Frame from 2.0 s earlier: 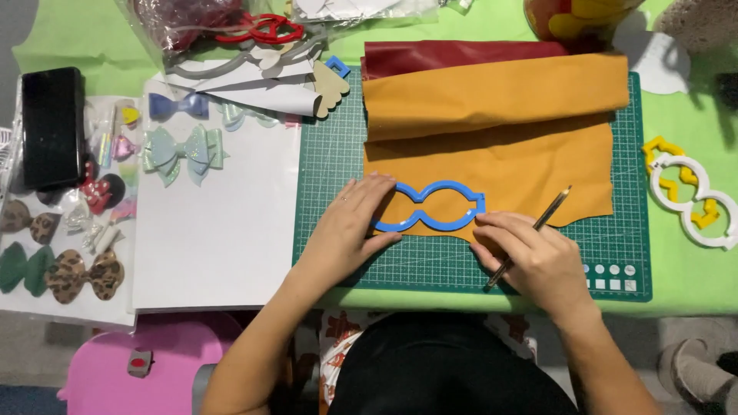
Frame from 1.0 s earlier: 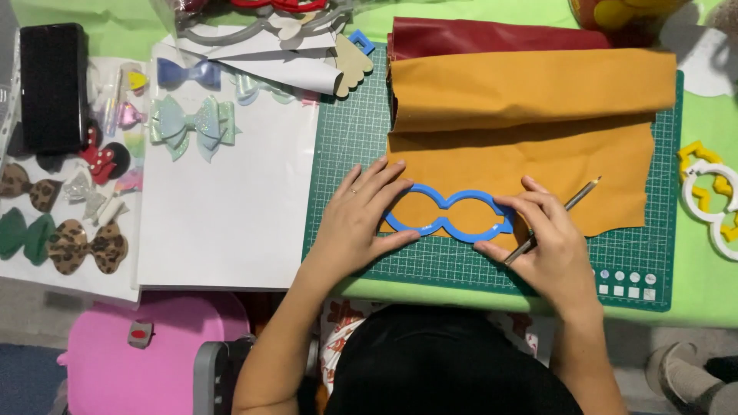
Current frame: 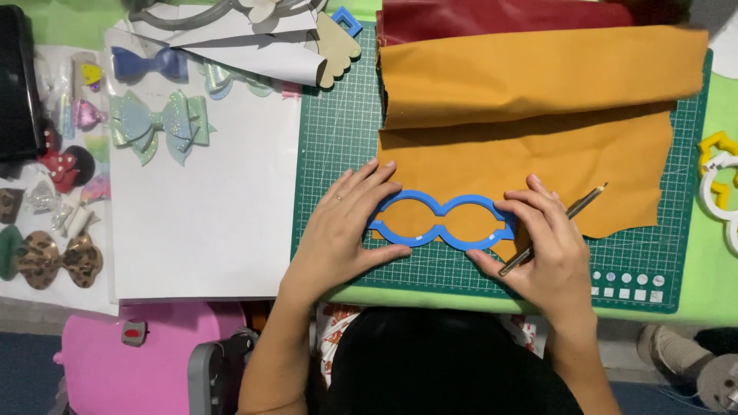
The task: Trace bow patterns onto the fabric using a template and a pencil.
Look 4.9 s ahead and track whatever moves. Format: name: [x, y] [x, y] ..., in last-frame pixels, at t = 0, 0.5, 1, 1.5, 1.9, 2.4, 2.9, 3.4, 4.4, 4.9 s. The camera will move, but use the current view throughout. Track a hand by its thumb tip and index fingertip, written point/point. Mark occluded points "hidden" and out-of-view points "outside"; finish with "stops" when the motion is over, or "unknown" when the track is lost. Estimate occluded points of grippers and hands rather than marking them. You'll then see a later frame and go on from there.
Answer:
dark pencil: [555, 228] [556, 229] [555, 230] [554, 228] [554, 228] [553, 229] [555, 226] [556, 225] [606, 243] [460, 210]
left hand: [413, 252]/[401, 188] [409, 243]/[401, 190] [411, 247]/[399, 192] [411, 247]/[401, 192] [412, 246]/[400, 193] [416, 248]/[405, 192] [420, 248]/[407, 191] [418, 248]/[414, 184] [417, 250]/[421, 194] [415, 242]/[419, 189]
right hand: [470, 250]/[500, 205] [470, 248]/[500, 204] [470, 249]/[500, 205] [471, 252]/[501, 208] [473, 248]/[501, 206] [470, 252]/[498, 209] [473, 252]/[496, 208] [468, 254]/[498, 212] [619, 242]/[563, 209] [422, 213]/[442, 207]

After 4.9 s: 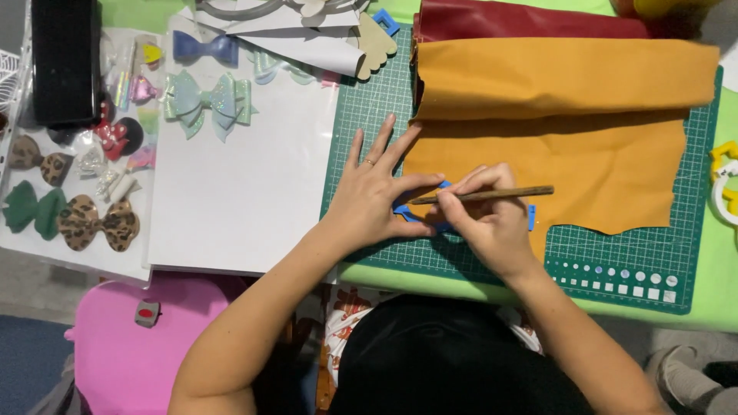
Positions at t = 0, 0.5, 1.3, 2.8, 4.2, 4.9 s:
dark pencil: [482, 196] [468, 208] [464, 215] [464, 210] [516, 175] [512, 176]
right hand: [446, 197]/[466, 192] [434, 198]/[452, 200] [428, 204]/[440, 206] [430, 202]/[448, 204] [478, 182]/[499, 179] [476, 183]/[494, 181]

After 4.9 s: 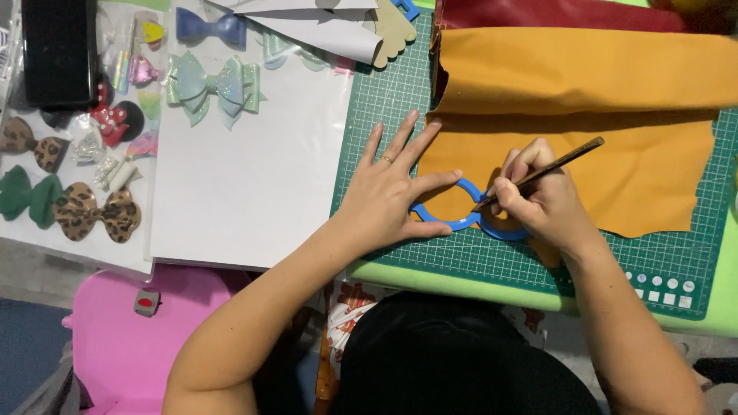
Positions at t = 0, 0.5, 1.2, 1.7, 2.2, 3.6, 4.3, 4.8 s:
dark pencil: [537, 174] [496, 195] [493, 195] [519, 212] [535, 232] [527, 241] [548, 232] [548, 219]
right hand: [499, 180]/[517, 179] [453, 201]/[473, 198] [455, 190]/[472, 188] [477, 189]/[482, 203] [499, 204]/[498, 224] [490, 214]/[501, 239] [508, 209]/[525, 215] [508, 207]/[529, 209]

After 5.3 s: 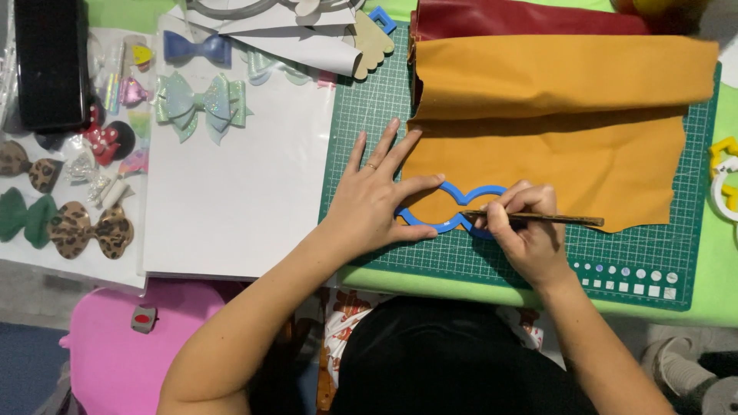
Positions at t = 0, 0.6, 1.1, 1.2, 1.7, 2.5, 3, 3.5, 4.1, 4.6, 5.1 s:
dark pencil: [533, 217] [550, 214] [548, 216] [565, 212] [543, 209] [552, 241] [559, 245] [522, 236] [576, 255] [576, 253] [537, 225]
left hand: [437, 234]/[441, 180] [434, 235]/[440, 181] [483, 245]/[494, 190] [484, 246]/[492, 191] [483, 248]/[490, 189] [484, 247]/[491, 189] [486, 247]/[490, 191] [481, 242]/[488, 191] stops
right hand: [492, 205]/[512, 208] [499, 248]/[508, 191] [494, 257]/[503, 191] [514, 231]/[515, 188] [492, 204]/[517, 206] [513, 215]/[531, 225] [517, 216]/[531, 231] [477, 218]/[496, 224] [532, 224]/[551, 237] [534, 221]/[550, 236] [488, 217]/[510, 220]

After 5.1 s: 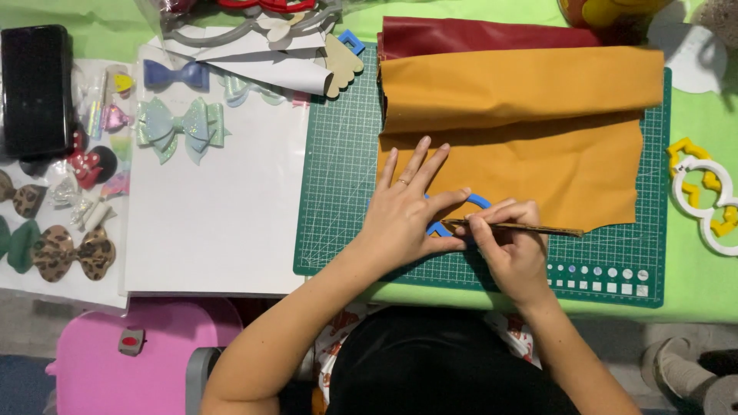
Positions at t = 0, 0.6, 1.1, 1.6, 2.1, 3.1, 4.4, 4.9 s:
blue bow template: [436, 218] [434, 218] [434, 219] [432, 219] [432, 220] [432, 220] [435, 216] [541, 173]
dark pencil: [513, 226] [534, 209] [537, 183] [503, 200] [498, 197] [528, 174] [512, 215] [613, 204]
left hand: [463, 248]/[468, 194] [465, 248]/[468, 195] [464, 248]/[468, 196] [463, 250]/[465, 195] [464, 251]/[462, 196] [462, 251]/[464, 196] [453, 251]/[441, 169] [389, 261]/[380, 225]
right hand: [468, 221]/[488, 223] [488, 224]/[506, 219] [503, 195]/[521, 193] [461, 217]/[477, 213] [453, 209]/[470, 205] [489, 194]/[504, 192] [466, 258]/[473, 189] [557, 206]/[585, 164]

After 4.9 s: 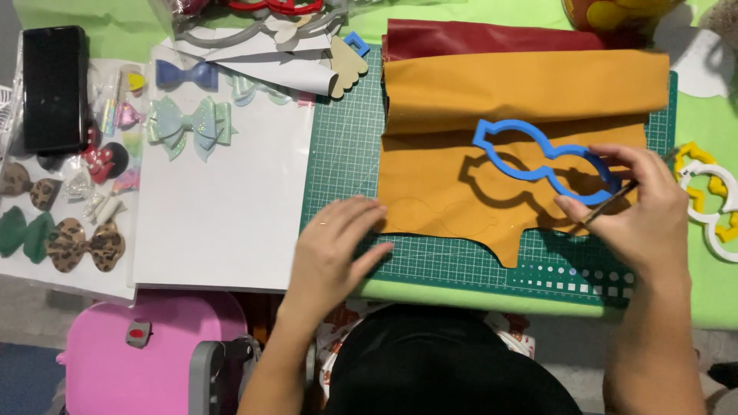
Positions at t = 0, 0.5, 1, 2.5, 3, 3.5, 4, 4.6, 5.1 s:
blue bow template: [548, 163] [521, 180] [445, 203] [440, 196] stops
dark pencil: [620, 194] [605, 196] [519, 206] [511, 209] stops
left hand: [394, 247]/[385, 210] [442, 226]/[450, 224] [441, 267]/[437, 252] [422, 236]/[377, 158] [421, 238]/[376, 157] [420, 222]/[400, 170] [419, 227]/[399, 172] [418, 220]/[398, 170] [418, 221]/[400, 174]
right hand: [564, 196]/[592, 154] [542, 215]/[565, 166] [461, 234]/[478, 178] [460, 229]/[484, 170] stops

